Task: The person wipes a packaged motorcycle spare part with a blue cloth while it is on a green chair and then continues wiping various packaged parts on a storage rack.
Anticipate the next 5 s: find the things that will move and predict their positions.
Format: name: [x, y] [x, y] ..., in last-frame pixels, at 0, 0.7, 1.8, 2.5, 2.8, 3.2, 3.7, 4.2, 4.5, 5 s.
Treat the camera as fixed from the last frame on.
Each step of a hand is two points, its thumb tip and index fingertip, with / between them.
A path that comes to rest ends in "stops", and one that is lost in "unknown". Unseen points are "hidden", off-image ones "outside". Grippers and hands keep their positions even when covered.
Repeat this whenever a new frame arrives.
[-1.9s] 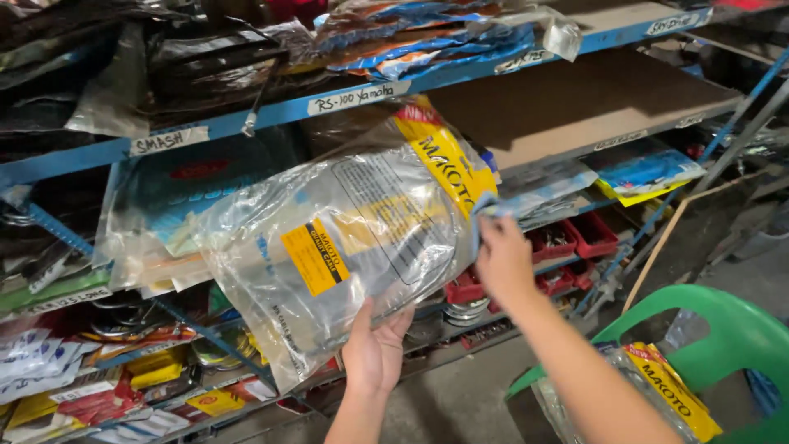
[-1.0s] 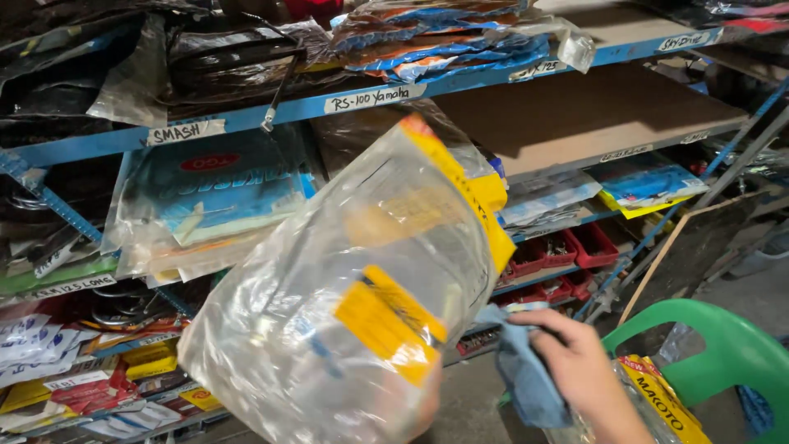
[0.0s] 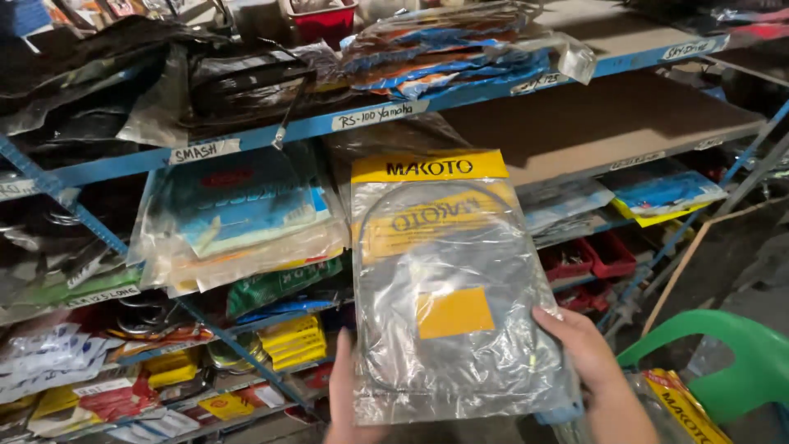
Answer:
blue cloth: [567, 401] [554, 293] [414, 276] [411, 273] [347, 320] [329, 323] [320, 302] [330, 300] [371, 232] [351, 269]
clear Makoto cable packet with yellow header: [450, 286] [433, 266] [413, 258] [410, 249] [411, 258] [418, 258] [431, 251] [431, 254] [435, 277] [431, 268]
left hand: [346, 333]/[379, 318] [398, 354]/[420, 331] [343, 346]/[381, 309] [309, 332]/[339, 295] [305, 335]/[335, 295] [291, 336]/[316, 297] [290, 317]/[322, 285] [305, 318]/[326, 288] [306, 316]/[333, 284] [299, 312]/[318, 286]
right hand: [541, 315]/[526, 314] [575, 296]/[569, 279] [433, 310]/[428, 288] [409, 301]/[404, 267] [341, 363]/[323, 338] [323, 355]/[313, 346] [333, 319]/[320, 305] [321, 342]/[298, 317] [374, 259]/[349, 234] [359, 301]/[336, 271]

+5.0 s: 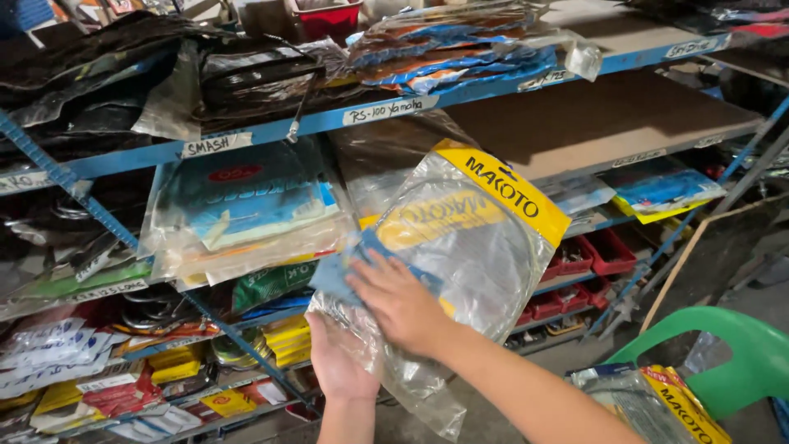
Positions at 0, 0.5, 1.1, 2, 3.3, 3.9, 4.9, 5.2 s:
blue cloth: [364, 271] [526, 239] [519, 238] [434, 285] [400, 332] [421, 293] [427, 317] [407, 331]
clear Makoto cable packet with yellow header: [441, 271] [422, 267] [414, 259] [417, 246] [419, 242] [414, 243] [416, 244] [411, 237]
left hand: [311, 314]/[330, 289] [305, 307]/[328, 276] [374, 338]/[401, 311] [417, 338]/[438, 322] [367, 320]/[392, 300] [364, 321]/[392, 297] [353, 320]/[385, 292] [363, 320]/[399, 302]
right hand: [371, 303]/[349, 274] [513, 262]/[527, 240] [519, 256]/[534, 232] [448, 319]/[438, 281] [430, 379]/[405, 339] [442, 351]/[419, 306] [444, 343]/[434, 320] [416, 382]/[400, 351]

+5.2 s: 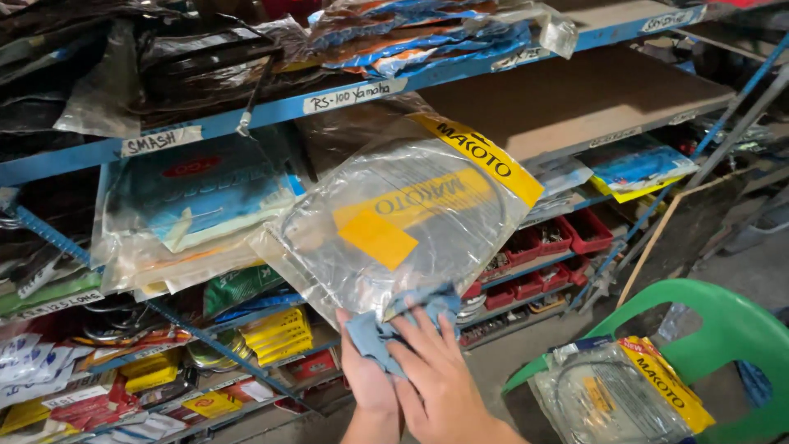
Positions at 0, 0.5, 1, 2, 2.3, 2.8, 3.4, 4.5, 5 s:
blue cloth: [397, 326] [414, 310] [427, 300] [407, 307] [423, 309] [403, 299] [390, 317] [404, 286] [372, 273]
clear Makoto cable packet with yellow header: [397, 228] [396, 224] [395, 229] [398, 219] [407, 221] [412, 221] [405, 235] [402, 247] [398, 246]
left hand: [352, 316]/[387, 296] [366, 307]/[394, 283] [367, 307]/[399, 282] [375, 300]/[404, 280] [373, 299]/[400, 277] [372, 299]/[401, 274] [355, 321]/[387, 297] [335, 328]/[377, 291] [319, 319]/[361, 282]
right hand: [409, 377]/[391, 346] [433, 342]/[423, 314] [441, 321]/[433, 304] [435, 322]/[416, 287] [449, 310]/[434, 282] [410, 320]/[399, 301] [408, 316]/[400, 294] [365, 308]/[344, 284] [323, 304]/[305, 278]

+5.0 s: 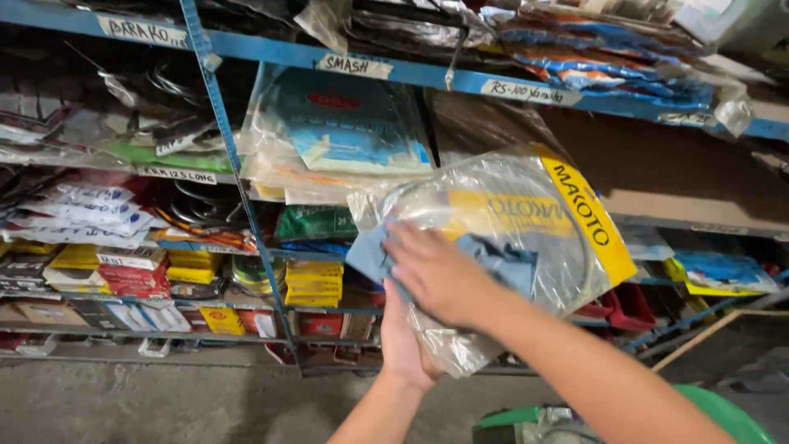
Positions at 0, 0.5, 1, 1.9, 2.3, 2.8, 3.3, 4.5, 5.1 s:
blue cloth: [456, 261] [498, 211] [521, 209] [545, 213] [413, 285] [506, 317] [662, 360] [611, 322] [623, 260]
clear Makoto cable packet with yellow header: [487, 247] [488, 261] [467, 264] [458, 264] [468, 248] [467, 258] [616, 286] [499, 232] [505, 202]
left hand: [387, 284]/[434, 266] [392, 284]/[429, 269] [382, 292]/[417, 279] [374, 293]/[407, 277] [377, 293]/[407, 275] [373, 283]/[406, 270] [485, 349]/[457, 267] [453, 248]/[463, 239] [464, 206]/[431, 185]
right hand: [400, 271]/[390, 241] [469, 198]/[472, 198] [490, 198]/[499, 172] [525, 222]/[556, 196] [427, 315]/[415, 277] [513, 347]/[517, 320] [710, 352]/[702, 375] [645, 335]/[633, 326] [618, 271]/[630, 263]

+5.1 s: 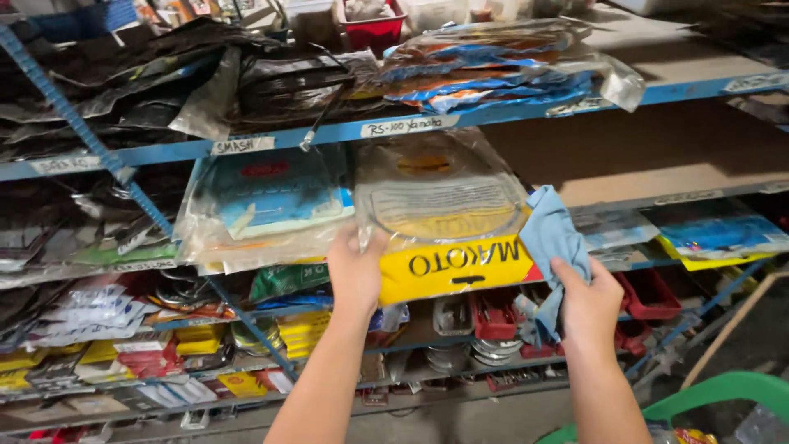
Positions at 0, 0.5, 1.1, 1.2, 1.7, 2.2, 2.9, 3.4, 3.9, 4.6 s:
blue cloth: [552, 247] [539, 230] [562, 256] [571, 276] [648, 431] outside [683, 443] [632, 420] [661, 394] [667, 395]
left hand: [380, 233]/[354, 221] [380, 251]/[359, 232] [407, 299]/[375, 273] [445, 316]/[428, 285] [555, 400]/[552, 391] [590, 417]/[587, 410] [643, 397]/[634, 367] [629, 371]/[624, 361] [633, 373]/[630, 364] [635, 379]/[651, 369]
right hand: [548, 259]/[561, 248] [538, 239]/[550, 233] [588, 274]/[582, 265] [597, 300]/[596, 288] outside outside outside [620, 412]/[631, 398] [657, 395]/[663, 388] [650, 394]/[658, 386]

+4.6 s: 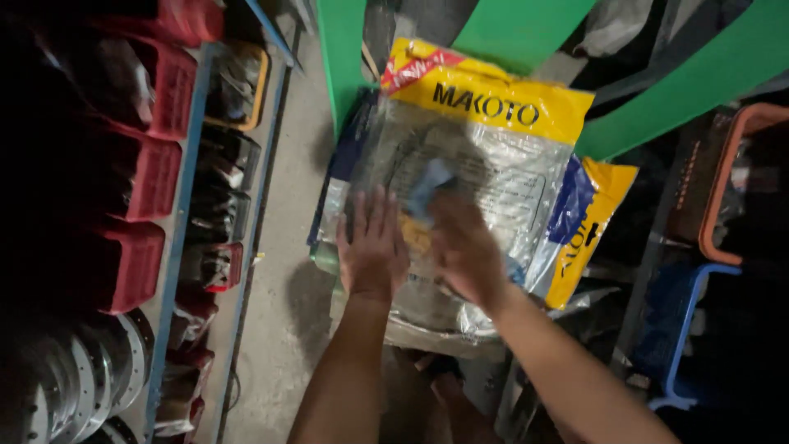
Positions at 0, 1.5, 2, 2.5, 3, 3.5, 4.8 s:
blue cloth: [444, 207] [453, 144] [473, 188] [478, 203] [464, 228] [497, 347] hidden
dusty Makoto cable packet with yellow header: [456, 197] [456, 197] [456, 197] [456, 197] [456, 197] [451, 352] hidden
left hand: [397, 225]/[396, 193] [395, 238]/[389, 204] [396, 241]/[373, 208] [395, 244]/[371, 210] [391, 253]/[373, 246] [418, 380]/[418, 327] unknown
right hand: [429, 233]/[424, 208] [420, 180]/[434, 144] [461, 219]/[458, 197] [452, 242]/[468, 203] [446, 273]/[448, 239] [463, 414]/[469, 363] unknown

